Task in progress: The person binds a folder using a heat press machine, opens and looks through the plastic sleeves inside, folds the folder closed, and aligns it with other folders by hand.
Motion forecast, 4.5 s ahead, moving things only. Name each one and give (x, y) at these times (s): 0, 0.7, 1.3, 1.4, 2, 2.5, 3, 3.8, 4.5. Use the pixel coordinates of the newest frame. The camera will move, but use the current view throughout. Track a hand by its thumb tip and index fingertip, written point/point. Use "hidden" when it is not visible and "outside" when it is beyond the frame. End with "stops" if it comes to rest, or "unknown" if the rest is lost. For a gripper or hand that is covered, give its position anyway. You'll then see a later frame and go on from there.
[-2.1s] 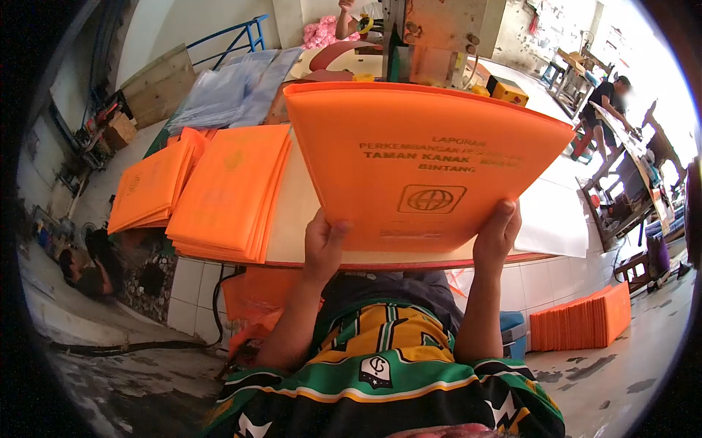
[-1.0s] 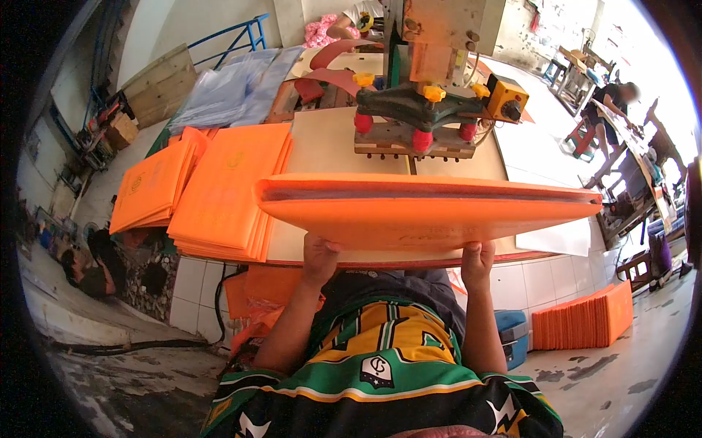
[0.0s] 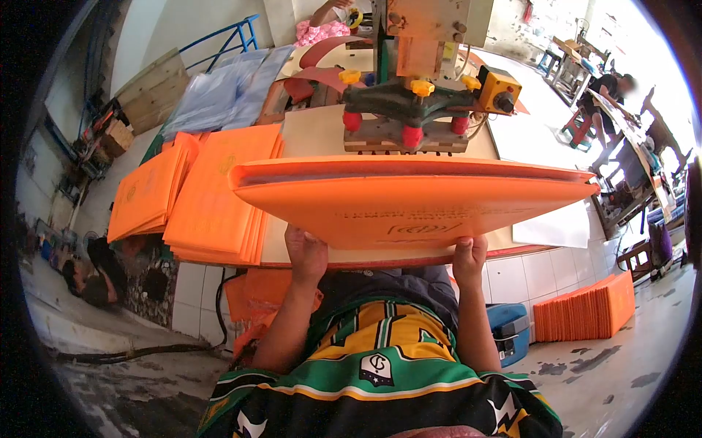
orange folder with gold lettering: (415, 208) (411, 207) (413, 206) (413, 206) (413, 207) (414, 170) (411, 162) stops
left hand: (307, 225)/(311, 209) (304, 224)/(318, 218) (309, 236)/(310, 208) (309, 236)/(309, 207) (307, 238)/(309, 208) (308, 223)/(332, 216) (335, 227)/(343, 215) stops
right hand: (467, 239)/(455, 226) (468, 238)/(455, 225) (468, 239)/(454, 225) (468, 238)/(454, 224) (468, 239)/(454, 228) (459, 225)/(454, 215) (455, 223)/(454, 210) stops

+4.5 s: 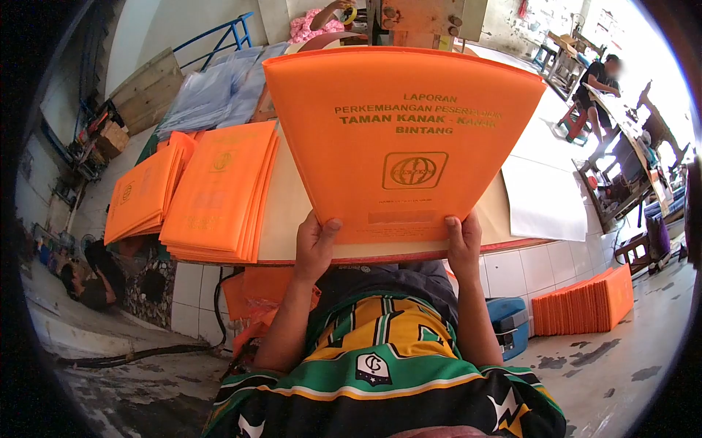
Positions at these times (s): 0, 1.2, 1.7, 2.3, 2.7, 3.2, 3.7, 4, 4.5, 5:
orange folder with gold lettering: (408, 151) (408, 153) (408, 153) (408, 154) (408, 155) (408, 157) (326, 131) (255, 138) (273, 164) (300, 169)
left hand: (334, 219)/(341, 211) (335, 219)/(341, 211) (335, 220)/(341, 206) (337, 220)/(341, 205) (337, 220)/(341, 205) (346, 222)/(345, 208) (308, 225)/(311, 206) (244, 215)/(255, 183) (250, 207)/(260, 186) (249, 224)/(266, 203)
right hand: (450, 216)/(451, 201) (450, 217)/(450, 202) (451, 217)/(450, 202) (450, 217)/(450, 203) (450, 218)/(451, 203) (449, 218)/(451, 203) (462, 224)/(448, 204) (448, 222)/(440, 205) (448, 219)/(441, 208) (451, 217)/(441, 213)

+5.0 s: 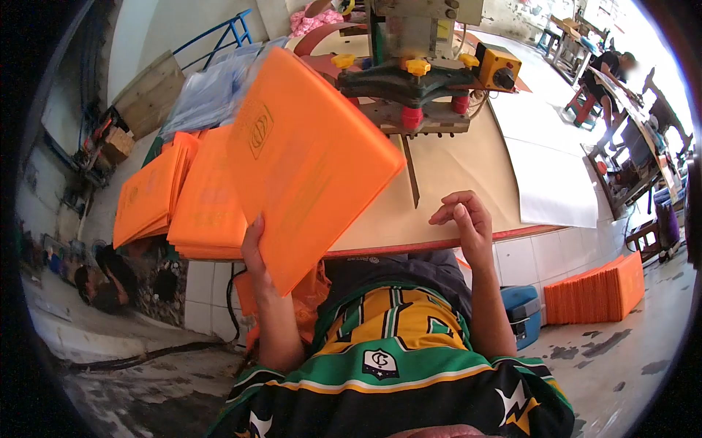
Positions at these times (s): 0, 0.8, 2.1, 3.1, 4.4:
orange folder with gold lettering: (302, 162) (326, 181) (408, 265) (415, 247) (409, 247)
left hand: (253, 220)/(269, 197) (284, 242)/(315, 216) (240, 255)/(251, 237) (321, 219)/(336, 203) (306, 190)/(300, 175)
right hand: (459, 205)/(448, 202) (496, 239)/(455, 188) (518, 235)/(489, 226) (575, 217)/(547, 208) (559, 201)/(528, 205)

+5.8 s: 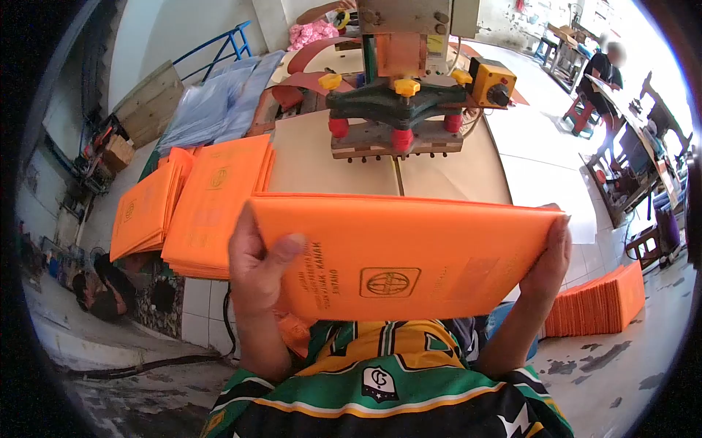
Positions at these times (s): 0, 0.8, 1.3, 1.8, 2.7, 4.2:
orange folder with gold lettering: (400, 261) (397, 207) (395, 205) (396, 202) (389, 203) (389, 199)
left hand: (295, 235)/(283, 202) (284, 195)/(270, 168) (312, 228)/(304, 211) (320, 232)/(311, 218) stops
right hand: (568, 216)/(536, 217) (549, 180)/(518, 169) (494, 213)/(483, 200) (483, 217)/(481, 201) (493, 215)/(486, 195) (497, 211)/(489, 190)

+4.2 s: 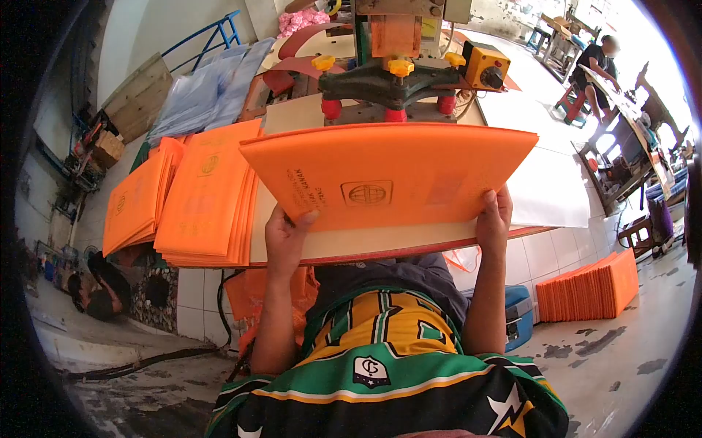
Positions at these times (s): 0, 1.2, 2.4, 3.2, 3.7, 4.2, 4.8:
left hand: (312, 211)/(306, 197) (296, 209)/(291, 197) (291, 220)/(288, 204) (302, 209)/(291, 196) (284, 211)/(263, 193) (287, 213)/(279, 198) (284, 213)/(279, 201)
right hand: (492, 191)/(484, 171) (498, 185)/(485, 168) (504, 191)/(492, 172) (501, 187)/(488, 170) (507, 185)/(495, 171) (525, 190)/(499, 179) (527, 193)/(502, 191)

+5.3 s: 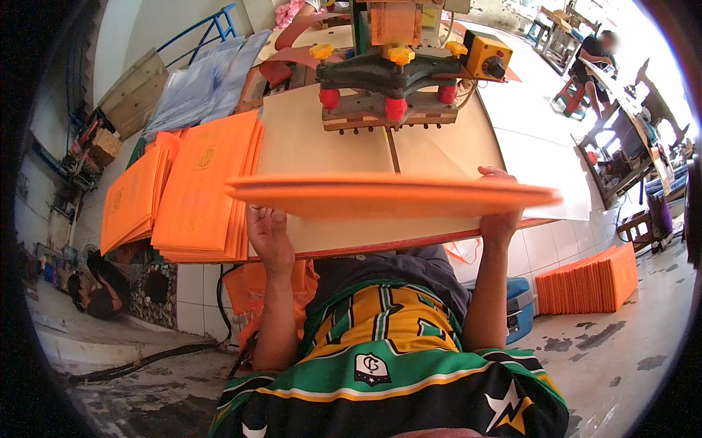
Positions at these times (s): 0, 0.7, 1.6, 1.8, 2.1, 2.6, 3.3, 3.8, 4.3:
orange folder with gold lettering: (389, 197) (388, 207) (382, 167) (386, 169) (390, 179) (390, 175) (389, 164) stops
left hand: (276, 211)/(271, 201) (281, 210)/(267, 199) (297, 200)/(289, 201) (301, 208)/(289, 203) (300, 214)/(283, 204) (302, 203)/(288, 198) (295, 196)/(284, 188) (288, 200)/(273, 194) (289, 204)/(280, 201)
right hand: (520, 189)/(493, 176) (521, 187)/(496, 166) (503, 183)/(497, 157) (505, 183)/(508, 158) (505, 193)/(502, 177) (502, 183)/(499, 164) (493, 178)/(499, 160) (496, 177)/(506, 159) (510, 183)/(509, 176)

